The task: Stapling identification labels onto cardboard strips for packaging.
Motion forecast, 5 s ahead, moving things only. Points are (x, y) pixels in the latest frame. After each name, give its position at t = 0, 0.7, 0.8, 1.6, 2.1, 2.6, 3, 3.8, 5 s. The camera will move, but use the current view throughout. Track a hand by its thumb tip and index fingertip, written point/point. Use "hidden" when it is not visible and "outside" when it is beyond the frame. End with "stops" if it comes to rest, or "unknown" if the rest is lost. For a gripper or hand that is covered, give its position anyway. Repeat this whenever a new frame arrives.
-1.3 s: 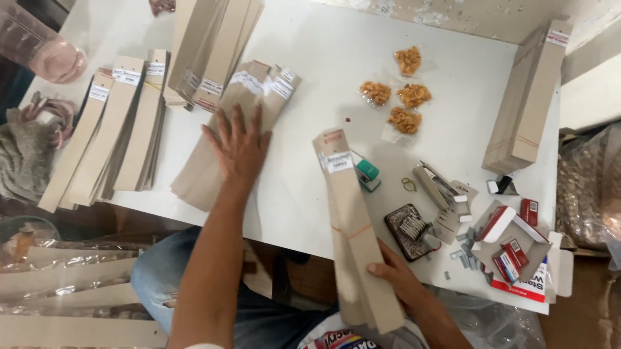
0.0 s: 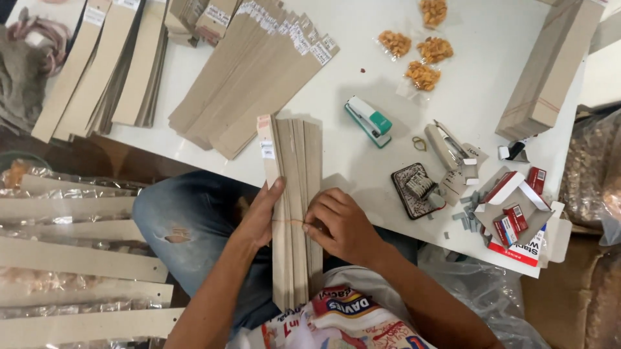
thick bundle of labeled cardboard strips: (294, 213) (261, 192) (262, 187) (325, 143) (318, 121) (306, 106) (356, 164) (358, 182) (314, 168)
thin stack of labeled cardboard strips: hidden hidden hidden hidden hidden (334, 120) (334, 120) (328, 95) (387, 6)
orange rubber band: (293, 222) (310, 279) hidden hidden hidden hidden hidden hidden hidden
green and white stapler: (369, 121) (369, 121) (369, 121) (419, 108) (423, 114) stops
left hand: (280, 178)/(281, 170) (238, 154)/(263, 148) (252, 152)/(270, 141) (363, 118)/(338, 94) (342, 130)/(329, 92) (333, 116)/(309, 88) (389, 174)/(356, 139) (318, 124)/(309, 94) (322, 173)/(304, 141)
right hand: (300, 225)/(307, 221) (314, 281)/(317, 282) (322, 269)/(324, 269) (425, 123)/(425, 100) (371, 150)/(375, 129) (345, 170)/(352, 149) (329, 210)/(352, 176) (349, 212)/(373, 181) (310, 205)/(320, 175)

